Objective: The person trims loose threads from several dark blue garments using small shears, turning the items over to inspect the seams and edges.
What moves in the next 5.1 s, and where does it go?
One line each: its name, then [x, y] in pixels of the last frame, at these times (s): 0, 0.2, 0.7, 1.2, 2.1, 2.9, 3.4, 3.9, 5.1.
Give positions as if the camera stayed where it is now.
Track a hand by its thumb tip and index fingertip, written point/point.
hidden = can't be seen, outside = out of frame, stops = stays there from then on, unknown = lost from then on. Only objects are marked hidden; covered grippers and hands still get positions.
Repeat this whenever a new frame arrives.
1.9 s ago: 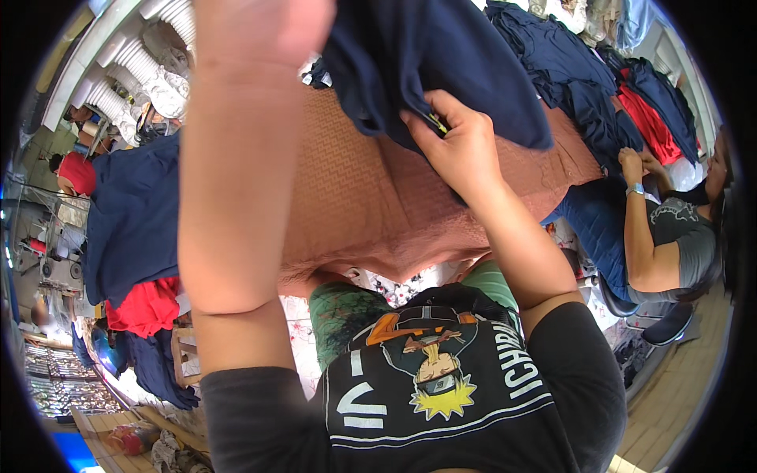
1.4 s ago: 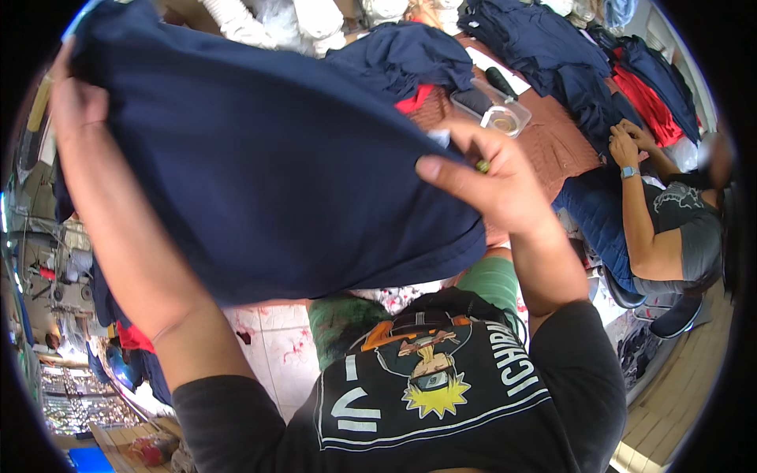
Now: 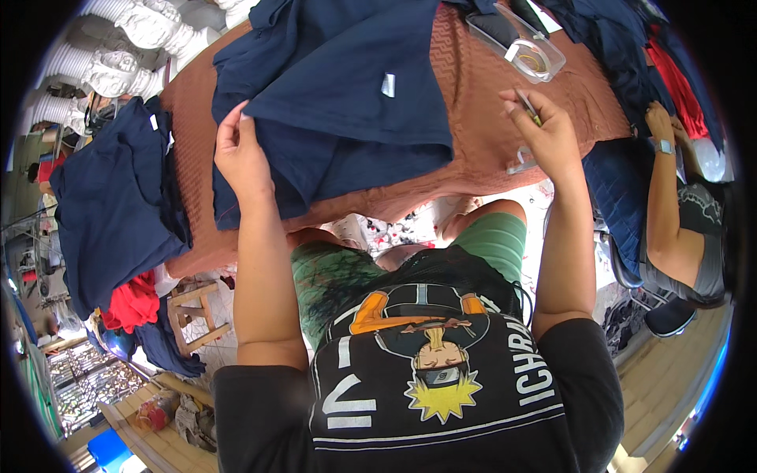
dark blue shirt: [331, 106] [329, 116] [335, 122] [328, 128] [334, 129] [338, 112] [336, 125] stops
small thread shears: [529, 109] [484, 136] [478, 169] [464, 130] [446, 158] [437, 155] [442, 163] [438, 153] [481, 123]
left hand: [250, 113]/[249, 102] [280, 139]/[274, 113] [400, 183]/[401, 180] [400, 177]/[395, 159] [404, 151]/[399, 147] [402, 171]/[399, 155] [392, 161]/[389, 157] [378, 188]/[378, 194] [426, 155]/[421, 132]
right hand: [504, 110]/[501, 99] [462, 139]/[461, 115] [478, 177]/[461, 161] [449, 142]/[451, 115] [436, 162]/[434, 151] [429, 158]/[428, 144] [431, 168]/[430, 156] [434, 164]/[432, 148] [452, 122]/[462, 102]

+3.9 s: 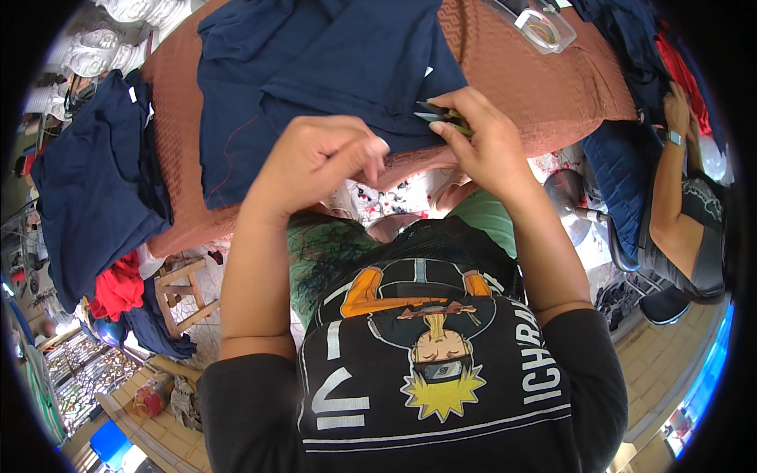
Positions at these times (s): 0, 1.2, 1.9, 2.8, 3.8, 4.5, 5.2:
dark blue shirt: [325, 83] [325, 80] [311, 83] [315, 92] [317, 89] [315, 88] [309, 66]
small thread shears: [442, 116] [491, 86] [454, 87] [451, 112] [434, 113] [429, 114] [471, 81]
left hand: [375, 151]/[375, 159] [427, 118]/[423, 92] [398, 89]/[398, 90] [410, 88]/[404, 84] [410, 91]/[405, 88] [408, 89]/[403, 89] [366, 128]/[357, 133]
right hand: [437, 128]/[435, 110] [459, 82]/[469, 62] [451, 86]/[443, 73] [443, 116]/[439, 102] [436, 116]/[437, 110] [431, 119]/[432, 111] [455, 83]/[460, 70]

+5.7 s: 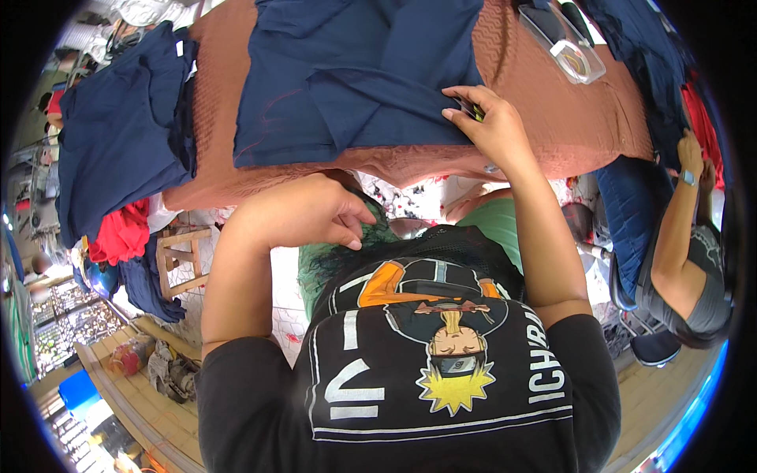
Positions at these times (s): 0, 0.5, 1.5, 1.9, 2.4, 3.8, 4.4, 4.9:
dark blue shirt: [361, 73] [350, 52] [381, 67] [344, 77] [342, 66] [331, 64] [344, 73] [346, 70]
small thread shears: [468, 108] [518, 88] [530, 69] [377, 84] [309, 119] [322, 101] [334, 150] [342, 149]
left hand: [359, 235]/[365, 221] [373, 107]/[350, 64] [269, 152]/[266, 152] [269, 165]/[259, 161] [288, 145]/[282, 135] [275, 178]/[271, 167] [274, 176]/[270, 157] [268, 192]/[259, 177]
right hand: [446, 113]/[449, 93] [494, 83]/[508, 73] [513, 74]/[524, 65] [371, 91]/[376, 78] [303, 123]/[302, 116] [317, 108]/[313, 93] [324, 169]/[321, 141] [335, 161]/[332, 142]

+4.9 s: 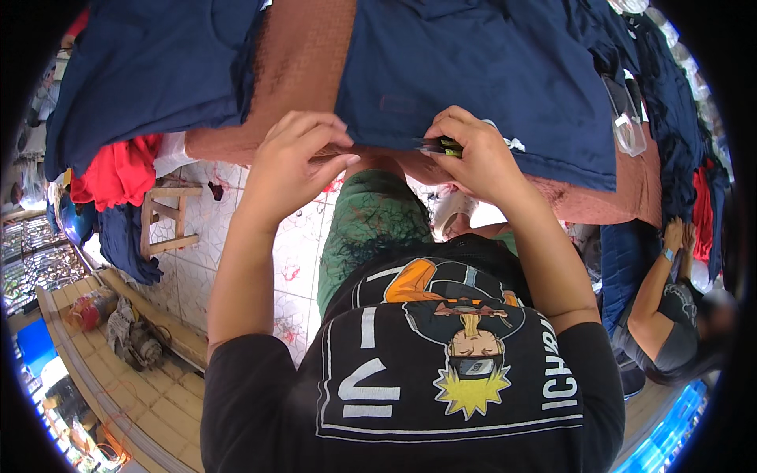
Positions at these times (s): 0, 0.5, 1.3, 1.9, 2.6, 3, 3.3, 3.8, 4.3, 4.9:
dark blue shirt: [473, 73] [484, 50] [509, 70] [518, 71] [521, 71] [524, 72] [529, 71] [530, 75] [534, 74] [537, 77]
small thread shears: [441, 147] [527, 131] [593, 101] [494, 118] [474, 112] [473, 113] [463, 111] [477, 121] [469, 125] [571, 254]
left hand: [351, 165]/[344, 145] [333, 68]/[337, 51] [393, 61]/[394, 43] [427, 107]/[434, 89] [431, 102]/[436, 91] [430, 95]/[428, 87] [438, 94]/[435, 86] [434, 142]/[433, 123] [430, 113]/[427, 115] [264, 146]/[264, 134]
right hand: [430, 156]/[432, 135] [529, 133]/[522, 106] [563, 90]/[563, 75] [481, 127]/[485, 106] [463, 114]/[463, 105] [463, 116]/[462, 105] [461, 112]/[459, 105] [469, 121]/[466, 112] [465, 130]/[463, 116] [555, 290]/[525, 270]

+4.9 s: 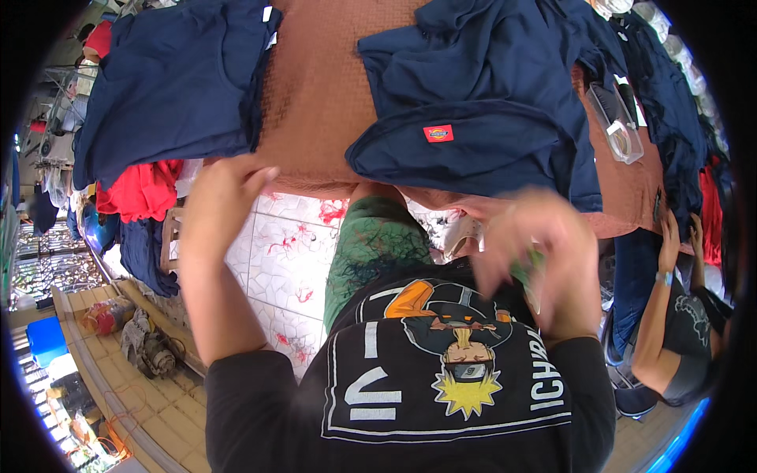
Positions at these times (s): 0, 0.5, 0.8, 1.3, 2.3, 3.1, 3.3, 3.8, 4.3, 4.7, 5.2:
dark blue shirt: [479, 95] [503, 90] [487, 51] [487, 51] [392, 58] [402, 112] stops
small thread shears: [532, 260] [633, 409] [613, 202] [579, 190] [512, 33] [563, 178] [530, 184] stops
left hand: [263, 180]/[263, 170] [238, 67]/[237, 61] [256, 22]/outside outside [423, 148]/[420, 115] [471, 177]/[472, 155] [496, 193]/[489, 164] [478, 165]/[470, 172] [508, 166]/[508, 150] [508, 158]/[502, 154] [511, 164]/[505, 157]
right hand: [518, 296]/[486, 279] [611, 426]/[597, 410] [595, 224]/[588, 203] [568, 205]/[565, 186] [516, 34]/[524, 22] [544, 174]/[543, 164] [516, 186]/[509, 160] [510, 168]/[510, 167] [514, 169]/[513, 166] [520, 179]/[523, 170] [522, 184]/[526, 172]

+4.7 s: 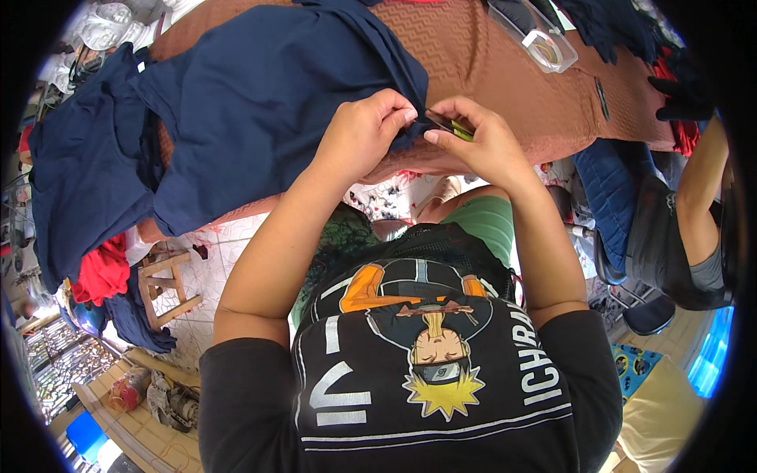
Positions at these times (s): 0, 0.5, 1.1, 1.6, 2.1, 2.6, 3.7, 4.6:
small thread shears: [451, 127] [446, 128] [434, 144] [446, 123] [443, 122] [428, 139] [437, 100] [451, 102]
left hand: [410, 114]/[405, 111] [415, 119]/[409, 113] [385, 137]/[393, 126] [399, 136]/[399, 122] [401, 127]/[401, 122] [409, 130]/[408, 127] [396, 117]/[386, 114] [407, 130]/[405, 101]
right hand: [432, 132]/[436, 121] [434, 137]/[436, 122] [431, 149]/[410, 121] [418, 126]/[418, 120] [425, 123]/[430, 113] [432, 147]/[440, 136] [409, 102]/[418, 113] [417, 107]/[419, 112]

